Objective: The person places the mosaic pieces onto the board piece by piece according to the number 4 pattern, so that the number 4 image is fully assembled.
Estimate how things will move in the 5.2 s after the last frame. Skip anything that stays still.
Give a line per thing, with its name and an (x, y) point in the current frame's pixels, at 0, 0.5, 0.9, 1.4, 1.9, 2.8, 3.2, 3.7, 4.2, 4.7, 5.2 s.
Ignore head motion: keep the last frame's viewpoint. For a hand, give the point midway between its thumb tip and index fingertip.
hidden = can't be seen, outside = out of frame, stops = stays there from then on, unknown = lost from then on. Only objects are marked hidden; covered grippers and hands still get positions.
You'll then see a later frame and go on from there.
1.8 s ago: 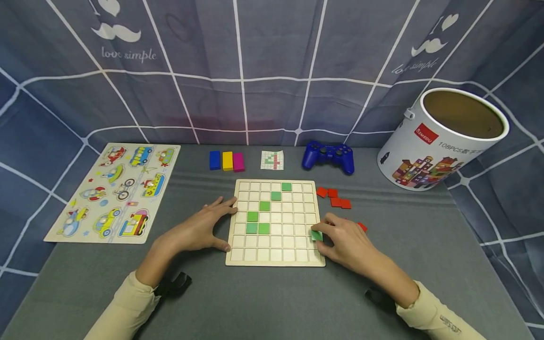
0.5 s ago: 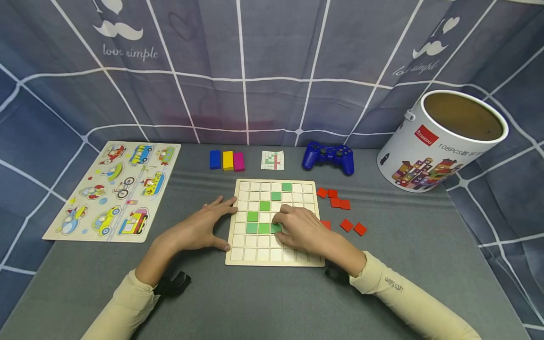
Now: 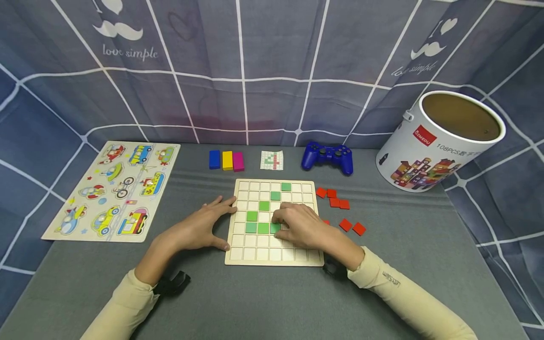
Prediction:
red square mosaic tile: (321, 192) (321, 192) (321, 192) (320, 193) (321, 191) (297, 191) (287, 195) stops
right hand: (273, 233) (273, 233) (277, 229) (312, 198) (318, 192) (295, 193) (285, 197) (291, 194) (328, 200) (330, 193) (331, 193)

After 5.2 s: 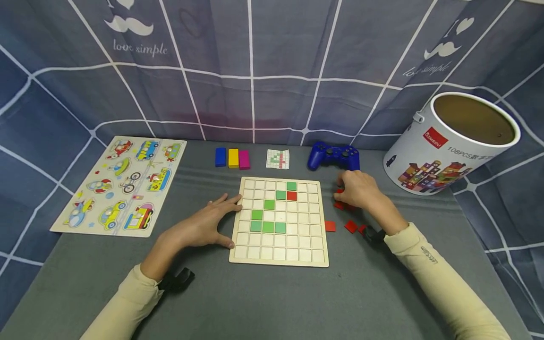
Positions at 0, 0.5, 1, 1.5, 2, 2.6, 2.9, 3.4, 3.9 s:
red square mosaic tile: (338, 191) (333, 190) (297, 203) (291, 206) stops
red square mosaic tile: (353, 205) (353, 205) (353, 205) (353, 205) (353, 204) (353, 203) (352, 199) (318, 207) (295, 217)
right hand: (337, 193) (329, 194) (294, 206) (289, 211) (325, 201) (351, 205) (350, 202) (314, 210) (293, 220)

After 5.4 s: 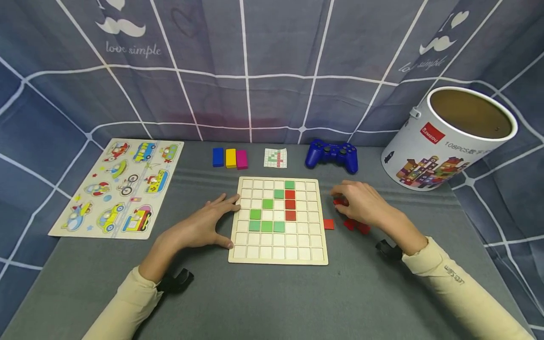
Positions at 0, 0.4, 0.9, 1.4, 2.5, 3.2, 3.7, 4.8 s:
red square mosaic tile: (338, 202) (338, 203) (330, 204) (305, 221) (291, 227) stops
red square mosaic tile: (329, 224) (329, 224) (329, 224) hidden hidden (329, 224) (329, 222) (290, 240)
right hand: (332, 203) (337, 204) (327, 208) (302, 225) (297, 229) (327, 227) (326, 226) (288, 245)

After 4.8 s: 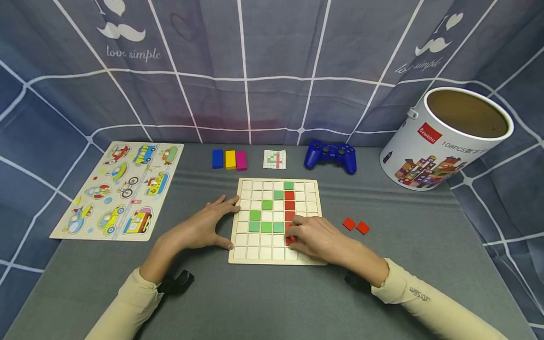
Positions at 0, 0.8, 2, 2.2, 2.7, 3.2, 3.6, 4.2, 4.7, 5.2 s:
red square mosaic tile: (349, 224) (350, 224) (303, 244) (296, 250) (291, 253) stops
red square mosaic tile: (363, 228) (363, 228) (363, 228) (363, 228) (363, 228) (363, 227) (363, 226) (349, 225) (323, 226) (304, 227)
right hand: (287, 246) (340, 226) (300, 249) (293, 256) (287, 260) (322, 240) (359, 229) (347, 230) (321, 231) (302, 230)

